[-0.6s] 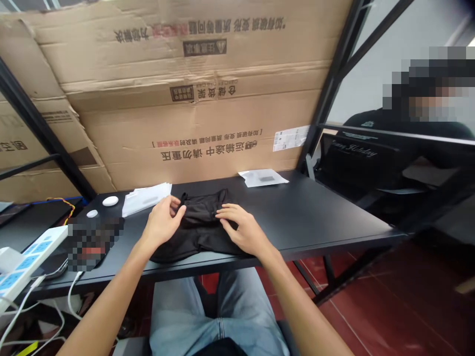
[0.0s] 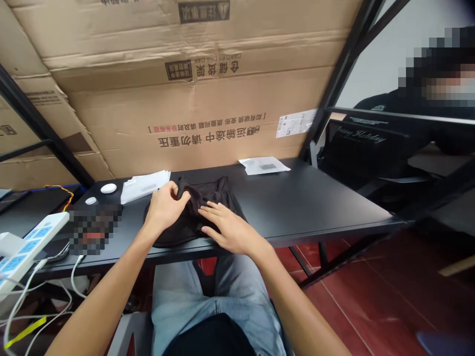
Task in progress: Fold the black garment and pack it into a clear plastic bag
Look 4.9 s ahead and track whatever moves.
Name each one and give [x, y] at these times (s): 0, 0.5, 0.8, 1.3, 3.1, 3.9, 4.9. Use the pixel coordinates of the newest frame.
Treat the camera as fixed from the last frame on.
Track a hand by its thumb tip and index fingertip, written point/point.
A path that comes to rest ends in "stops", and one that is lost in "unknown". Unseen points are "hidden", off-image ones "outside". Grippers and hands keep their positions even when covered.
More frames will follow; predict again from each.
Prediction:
black garment: [199, 206] [205, 203] [206, 203] [208, 202] [197, 229] [198, 215] hidden
translucent plastic bag: [144, 185] [144, 185] [144, 185] [144, 185] hidden [194, 198] [195, 205]
left hand: [187, 193]/[176, 199] [199, 205]/[192, 195] [205, 205]/[194, 211] [203, 190]/[198, 190] unknown
right hand: [203, 228]/[197, 212] [226, 211]/[216, 197] [227, 213]/[216, 205] [222, 211]/[210, 200] [212, 230]/[190, 226] [210, 215]/[196, 202] [199, 221]/[199, 223]

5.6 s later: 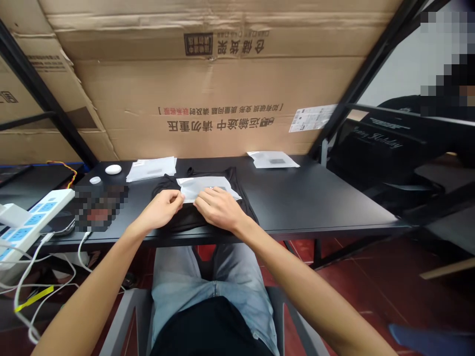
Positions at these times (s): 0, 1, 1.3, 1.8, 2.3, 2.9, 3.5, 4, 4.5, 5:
black garment: [191, 218] [191, 218] [191, 218] [191, 218] [207, 199] [210, 200] [205, 204] [207, 200] [202, 196] [191, 194]
translucent plastic bag: [206, 188] [204, 179] [260, 138] [267, 154] [273, 153] stops
left hand: [188, 195]/[177, 207] [203, 184]/[204, 198] [199, 208]/[202, 193] [199, 208]/[202, 193] [194, 171]/[192, 166] [187, 190]/[190, 185] [163, 225]/[171, 217] [163, 189]/[164, 187] [178, 196]/[185, 186] [158, 194]/[151, 194]
right hand: [197, 202]/[201, 207] [226, 185]/[211, 171] [275, 144]/[265, 131] [270, 160]/[262, 156] [229, 170]/[227, 168] [240, 192]/[239, 189] [250, 230]/[243, 225] [249, 182]/[244, 184] [228, 200]/[222, 186] [194, 208]/[188, 189]

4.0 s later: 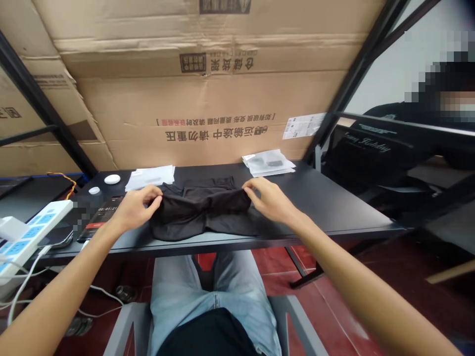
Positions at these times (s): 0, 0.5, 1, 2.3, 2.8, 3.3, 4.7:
black garment: [203, 208] [200, 204] [188, 202] [190, 198] [201, 198] [203, 191] [217, 201]
left hand: [161, 198]/[163, 195] [176, 204]/[184, 193] [157, 203]/[150, 202] [178, 193]/[177, 200] [197, 190]/[191, 202] [203, 188]/[198, 187] unknown
right hand: [245, 189]/[241, 191] [225, 206]/[219, 193] [192, 216]/[186, 197] [206, 197]/[200, 196] [209, 213]/[206, 201] [215, 213]/[206, 200] [231, 204]/[216, 199]

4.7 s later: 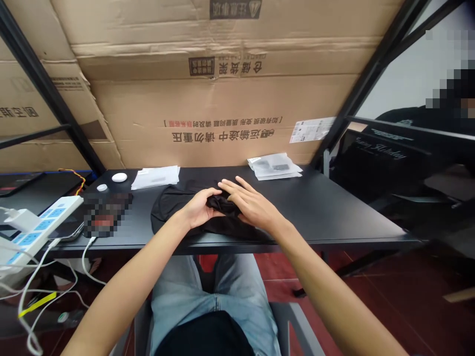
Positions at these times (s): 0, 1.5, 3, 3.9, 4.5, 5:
black garment: [221, 204] [209, 220] [215, 203] hidden hidden hidden
translucent plastic bag: [156, 177] [212, 197] [216, 190] [215, 200] [218, 198] [206, 196]
right hand: [235, 207]/[220, 201] [218, 221]/[202, 217] [227, 201]/[219, 195] [222, 216]/[223, 218] [196, 217]/[198, 215] [220, 210]/[219, 213]

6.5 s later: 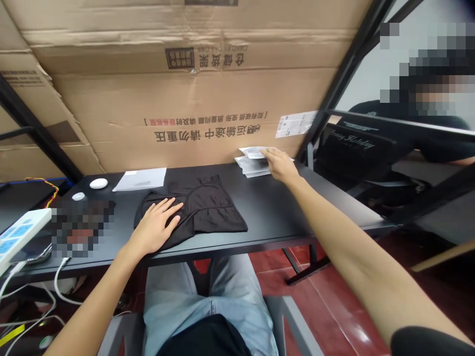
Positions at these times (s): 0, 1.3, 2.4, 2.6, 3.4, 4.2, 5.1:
black garment: [197, 208] [194, 211] [194, 224] [195, 231] [182, 211] [204, 212] [209, 210]
left hand: [178, 216]/[183, 203] [173, 181]/[177, 181] [154, 262]/[167, 235] [146, 253]/[156, 243] [145, 210]/[137, 216] [197, 216]/[202, 197] [207, 199]/[200, 199]

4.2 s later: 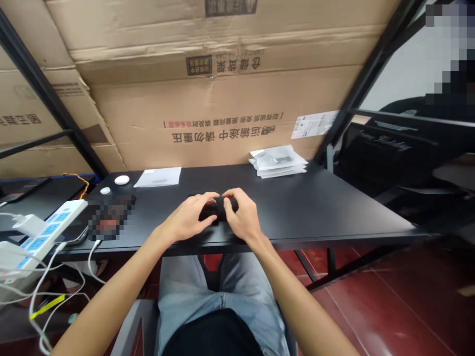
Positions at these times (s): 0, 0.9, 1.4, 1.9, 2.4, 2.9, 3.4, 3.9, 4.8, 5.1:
black garment: [219, 209] [224, 208] [225, 207] [218, 206] [223, 211] [222, 217] [238, 223] [222, 222] [221, 210] hidden
translucent plastic bag: [159, 177] [159, 177] [159, 177] [159, 177] [160, 177] [191, 191] [206, 204] [215, 202] [219, 207] [218, 205]
left hand: [212, 213]/[217, 195] [221, 198]/[215, 197] [223, 202]/[213, 200] [217, 198]/[208, 195] [172, 184]/[171, 181] [182, 200]/[183, 197] [209, 219]/[211, 220] [202, 217]/[207, 212] [203, 211]/[196, 201] [202, 217]/[195, 229]
right hand: [225, 200]/[217, 198] [232, 208]/[227, 213] [236, 200]/[233, 195] [229, 215]/[226, 200] [239, 217]/[225, 200] [240, 221]/[222, 206] [233, 222]/[226, 205] [241, 221]/[217, 208] [229, 212]/[222, 207] [225, 222]/[221, 222]

